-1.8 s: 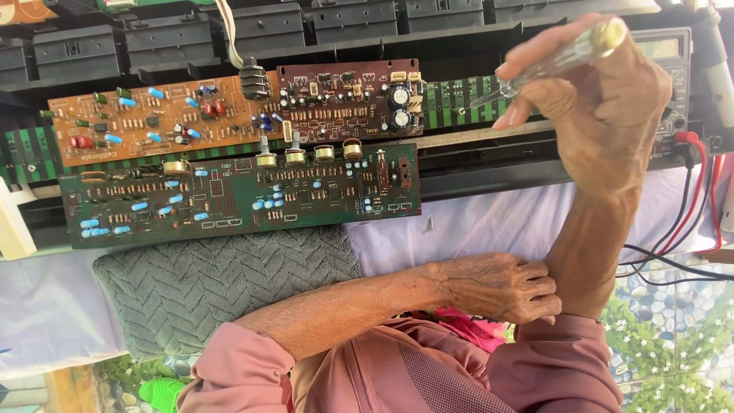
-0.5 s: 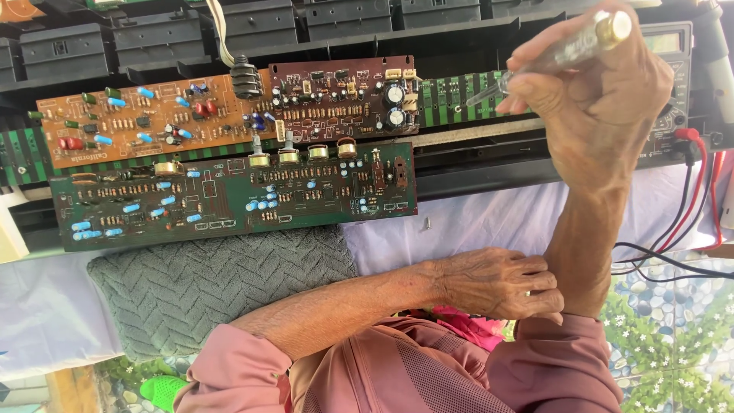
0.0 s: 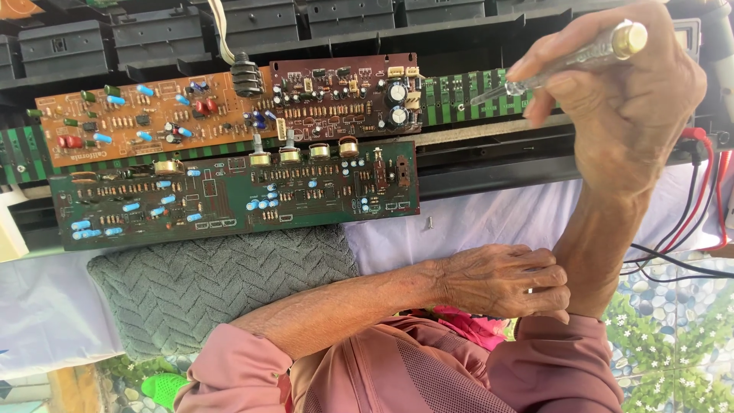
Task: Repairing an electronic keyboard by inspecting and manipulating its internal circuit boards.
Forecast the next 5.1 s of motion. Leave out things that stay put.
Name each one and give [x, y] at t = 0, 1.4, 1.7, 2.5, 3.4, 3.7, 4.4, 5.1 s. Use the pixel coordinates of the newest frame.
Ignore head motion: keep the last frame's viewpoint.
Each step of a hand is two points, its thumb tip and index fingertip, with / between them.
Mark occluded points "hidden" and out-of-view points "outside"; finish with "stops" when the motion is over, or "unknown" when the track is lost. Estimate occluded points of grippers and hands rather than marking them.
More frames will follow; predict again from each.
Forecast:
clear-handled screwdriver with gold cap: [562, 67] [555, 59] [557, 56] [546, 69] [552, 59] [548, 57] [617, 102] [455, 239]
left hand: [571, 317]/[557, 293] [571, 319]/[556, 292] [570, 319]/[554, 293] [572, 321]/[558, 294] [570, 319]/[558, 293] [569, 322]/[556, 295] [557, 349]/[542, 315] [546, 345]/[537, 325]
right hand: [549, 55]/[561, 52] [513, 62]/[557, 53] [542, 51]/[571, 28] [512, 62]/[551, 56] [523, 68]/[526, 51] [505, 51]/[537, 47] [585, 106]/[559, 97] [446, 238]/[439, 236]

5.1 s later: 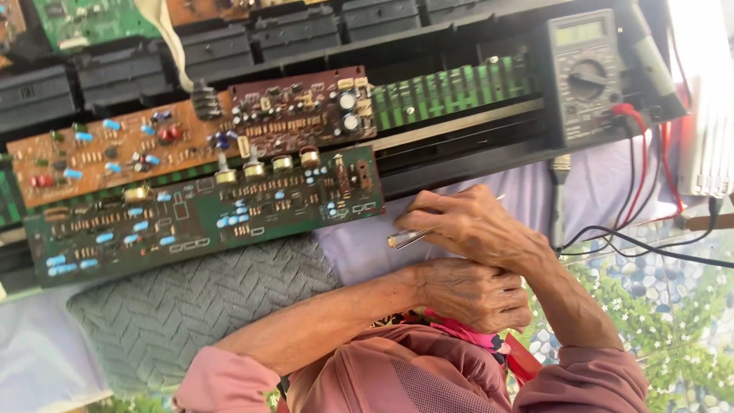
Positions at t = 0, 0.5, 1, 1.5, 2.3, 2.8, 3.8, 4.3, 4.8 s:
clear-handled screwdriver with gold cap: [422, 233] [419, 229] [567, 115] [536, 75] [528, 77] [529, 79] [526, 79] [511, 83] [513, 82]
left hand: [523, 326]/[514, 308] [522, 320]/[513, 312] [531, 306]/[511, 306] [532, 306]/[512, 301] [534, 311]/[516, 297] [534, 301]/[513, 297] stops
right hand: [413, 232]/[407, 232] [421, 223]/[422, 228] [522, 103]/[535, 115] [508, 76]/[539, 99] [507, 80]/[533, 90] [503, 79]/[530, 90] [505, 84]/[533, 85] [528, 87]/[521, 78] [525, 76]/[523, 77]

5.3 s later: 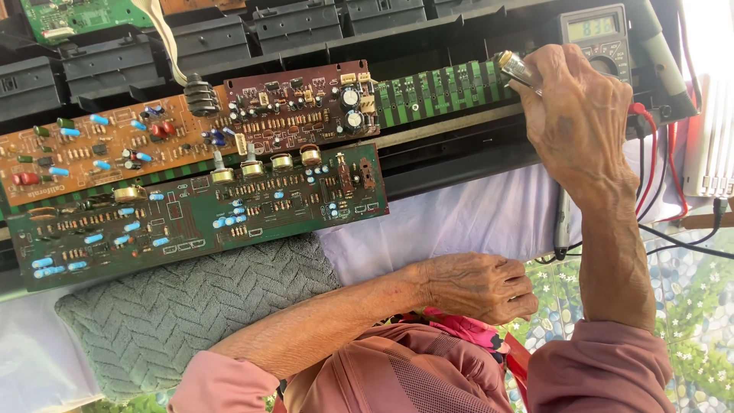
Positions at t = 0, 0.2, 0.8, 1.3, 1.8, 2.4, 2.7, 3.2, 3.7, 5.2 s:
clear-handled screwdriver with gold cap: [526, 76] [519, 82] [512, 87] [518, 86] [528, 80] [599, 151] [586, 208] [551, 198] [542, 196] [369, 104]
left hand: [537, 307]/[517, 294] [536, 304]/[516, 294] [535, 309]/[520, 291] [534, 304]/[518, 291] [534, 306]/[518, 289] [538, 280]/[533, 260] [519, 228]/[516, 216] [514, 220]/[513, 213] [505, 209]/[503, 206] [518, 235]/[518, 222]
right hand: [517, 79]/[539, 76] [512, 77]/[525, 75] [518, 83]/[527, 83] [530, 78]/[524, 77] [513, 83]/[530, 81] [553, 143]/[564, 140] [531, 210]/[546, 202] [519, 209]/[531, 195] [506, 196]/[518, 193] [347, 134]/[359, 92]

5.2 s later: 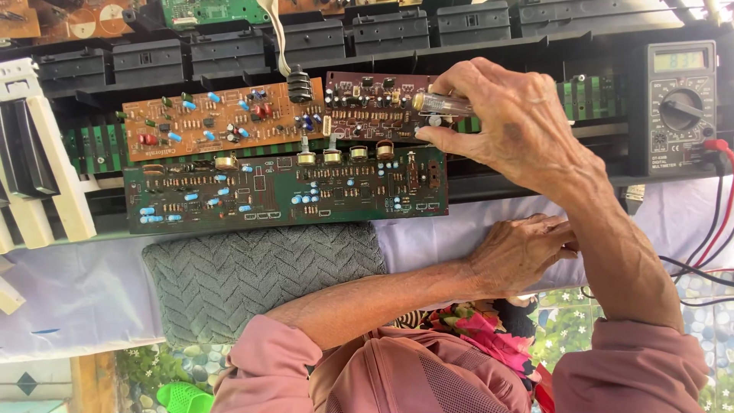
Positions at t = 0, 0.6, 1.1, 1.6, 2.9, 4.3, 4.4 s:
clear-handled screwdriver with gold cap: [452, 106] [529, 110] [599, 114] [645, 222] [397, 117] [383, 119] [385, 117]
maroon circuit board: [384, 108] [458, 71] [519, 89] stops
left hand: [574, 254]/[576, 241] [557, 260]/[567, 251] [583, 251]/[570, 248] [568, 212]/[573, 218] [581, 300]/[581, 288] [582, 300]/[563, 284] [581, 301]/[564, 284]
right hand: [426, 131]/[443, 94] [497, 107]/[518, 71] [560, 109]/[580, 75] [588, 202]/[584, 191] [388, 120]/[403, 114] [375, 123]/[386, 107] [377, 130]/[383, 108]

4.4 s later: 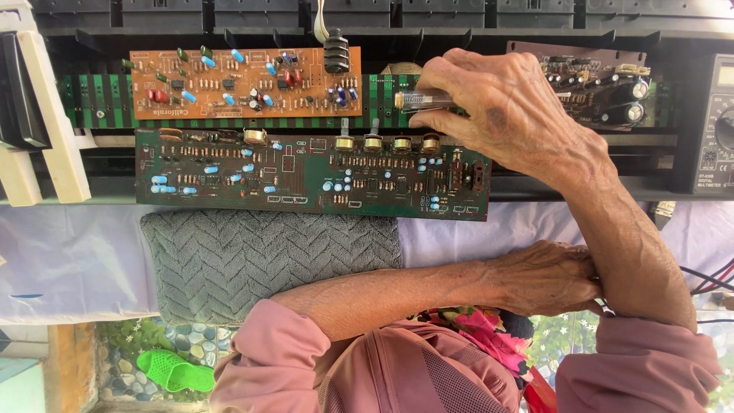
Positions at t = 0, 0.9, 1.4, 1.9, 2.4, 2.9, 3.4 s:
clear-handled screwdriver with gold cap: [430, 100] [430, 110] [427, 115] [428, 107] [440, 112] [434, 107] [446, 86]
left hand: [601, 313]/[583, 293] [592, 300]/[575, 289] [586, 294]/[567, 288] [591, 300]/[570, 289] [593, 301]/[570, 289] [586, 297]/[571, 290] [591, 304]/[574, 292]
right hand: [419, 114]/[429, 90] [434, 101]/[427, 99] [442, 108]/[429, 101] [422, 107]/[423, 93] [437, 110]/[419, 109] [432, 98]/[433, 96] [412, 124]/[438, 77]

